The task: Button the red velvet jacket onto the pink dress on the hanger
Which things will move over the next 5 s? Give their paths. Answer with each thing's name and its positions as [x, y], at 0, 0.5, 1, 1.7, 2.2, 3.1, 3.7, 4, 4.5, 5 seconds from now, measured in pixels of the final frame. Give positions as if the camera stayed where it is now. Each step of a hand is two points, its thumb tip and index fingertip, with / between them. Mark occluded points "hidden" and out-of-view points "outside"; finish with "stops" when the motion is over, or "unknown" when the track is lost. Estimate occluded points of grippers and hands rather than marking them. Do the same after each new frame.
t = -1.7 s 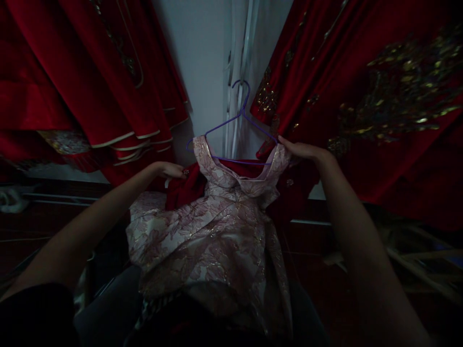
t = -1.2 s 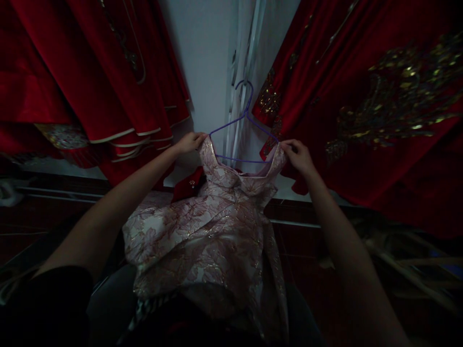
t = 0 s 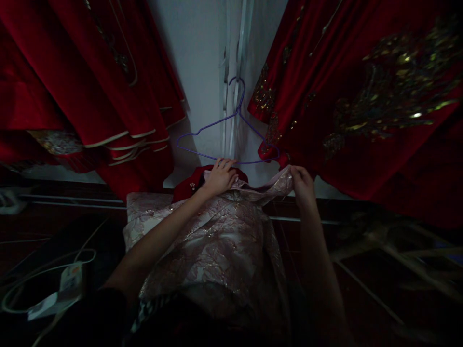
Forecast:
red velvet jacket: [190, 185] [190, 185] [190, 185] [190, 185] [190, 185] [190, 185] [185, 190] [197, 184] [174, 155] [199, 161]
pink brocade dress: [211, 239] [212, 242] [212, 237] [212, 232] stops
left hand: [237, 178]/[237, 178] [230, 176]/[230, 179] [244, 172]/[245, 176] [179, 148]/[183, 155] [182, 135]/[186, 143] [182, 137]/[186, 144] [201, 172]/[196, 174] [200, 186]/[197, 187] [191, 123]/[188, 126] [214, 116]/[211, 120]
right hand: [292, 169]/[290, 170] [298, 168]/[296, 168] [278, 137]/[276, 138] [281, 135]/[281, 139] [280, 135]/[281, 140] [279, 137]/[279, 141] [278, 136]/[278, 141] [277, 136]/[278, 141] [278, 136]/[279, 142] [264, 131]/[274, 140]

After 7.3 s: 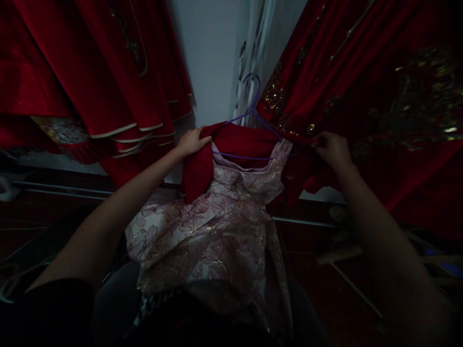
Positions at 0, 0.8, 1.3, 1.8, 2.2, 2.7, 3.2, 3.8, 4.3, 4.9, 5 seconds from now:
red velvet jacket: [235, 145] [241, 149] [236, 144] [237, 153] [238, 154] [237, 155] [238, 156] [238, 155] [235, 158] stops
left hand: [210, 139]/[207, 131] [216, 143]/[215, 134] [206, 135]/[201, 130] [237, 167]/[240, 157] [236, 165]/[233, 164] [241, 170]/[241, 167] [242, 170]/[242, 169] [244, 169]/[244, 171] [237, 167]/[242, 165] [221, 174]/[227, 183] [225, 178]/[229, 183]
right hand: [317, 146]/[313, 139] [274, 140]/[272, 147] [252, 150]/[253, 150] [249, 155]/[247, 156] [243, 167]/[245, 161] [248, 166]/[245, 162] [246, 166]/[247, 158] [247, 167]/[247, 159] [250, 192]/[248, 190] [247, 196]/[241, 183] [237, 194]/[234, 182]

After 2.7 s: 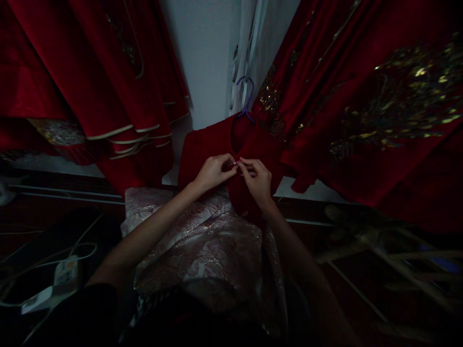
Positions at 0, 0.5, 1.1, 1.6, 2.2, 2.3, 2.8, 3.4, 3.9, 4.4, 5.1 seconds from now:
left hand: [236, 169]/[236, 166] [237, 169]/[237, 168] [239, 168]/[239, 170] [233, 167]/[237, 164] [217, 173]/[223, 183] [221, 178]/[225, 183] [213, 176]/[210, 170] [213, 174]/[213, 170] [213, 174]/[213, 170] [214, 174]/[213, 169] [208, 175]/[210, 171]
right hand: [242, 165]/[240, 162] [241, 166]/[242, 157] [241, 166]/[242, 159] [246, 191]/[244, 189] [242, 194]/[236, 182] [232, 193]/[230, 181] [227, 194]/[231, 184] [215, 177]/[215, 163] [215, 176]/[217, 166] [217, 172]/[218, 163] [230, 175]/[224, 175]

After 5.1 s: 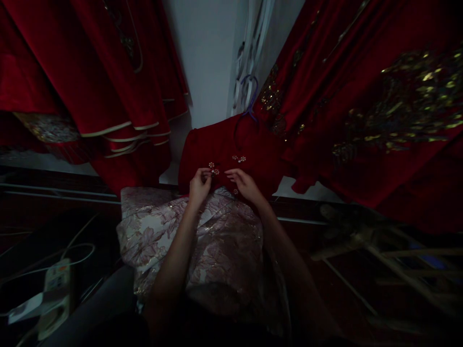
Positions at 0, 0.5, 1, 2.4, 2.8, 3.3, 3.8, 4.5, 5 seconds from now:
left hand: [210, 176]/[211, 171] [211, 188]/[206, 178] [210, 192]/[210, 189] [226, 203]/[222, 204] [227, 200]/[225, 199] [229, 198]/[227, 195] [226, 196]/[224, 197] [232, 199]/[226, 194] [232, 198]/[227, 194]
right hand: [233, 176]/[227, 176] [236, 193]/[233, 186] [234, 195]/[234, 188] [231, 196]/[229, 192] [233, 195]/[230, 192] [232, 194]/[230, 190] [232, 193]/[230, 190] [250, 187]/[248, 185] [241, 203]/[237, 196]

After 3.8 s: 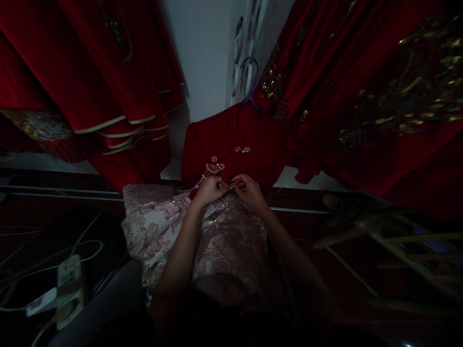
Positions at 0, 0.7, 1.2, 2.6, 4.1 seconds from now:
left hand: [229, 189]/[226, 189] [235, 192]/[228, 187] [234, 190]/[229, 187] [221, 163]/[221, 164] [245, 151]/[243, 144]
right hand: [235, 185]/[232, 182] [252, 179]/[250, 176] [244, 195]/[240, 188] [239, 203]/[240, 201] [262, 190]/[259, 187]

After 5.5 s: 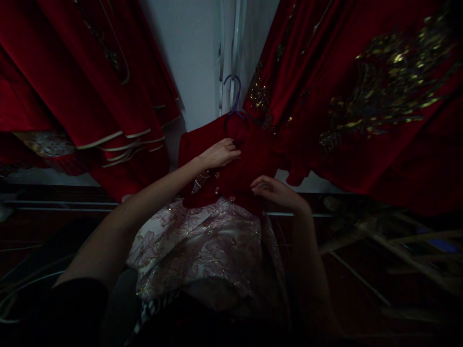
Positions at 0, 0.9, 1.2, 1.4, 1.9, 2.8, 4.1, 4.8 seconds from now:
red velvet jacket: [229, 166] [227, 140] [229, 142] [229, 142] [226, 154] [188, 183] stops
pink brocade dress: [208, 243] [208, 243] [208, 243] [208, 243] [208, 243] [211, 227] [207, 237] [208, 235]
left hand: [235, 158]/[238, 156] [187, 126]/[190, 121] [185, 133]/[183, 132] [185, 132]/[189, 136] [177, 140]/[179, 142] [185, 138]/[185, 142] [231, 175]/[232, 177] [246, 170]/[248, 172]
right hand: [254, 190]/[253, 188] [269, 142]/[271, 133] [271, 141]/[271, 136] [268, 135]/[272, 134] [266, 132]/[270, 143] [289, 142]/[288, 142] [294, 162]/[293, 164] [274, 131]/[276, 131]

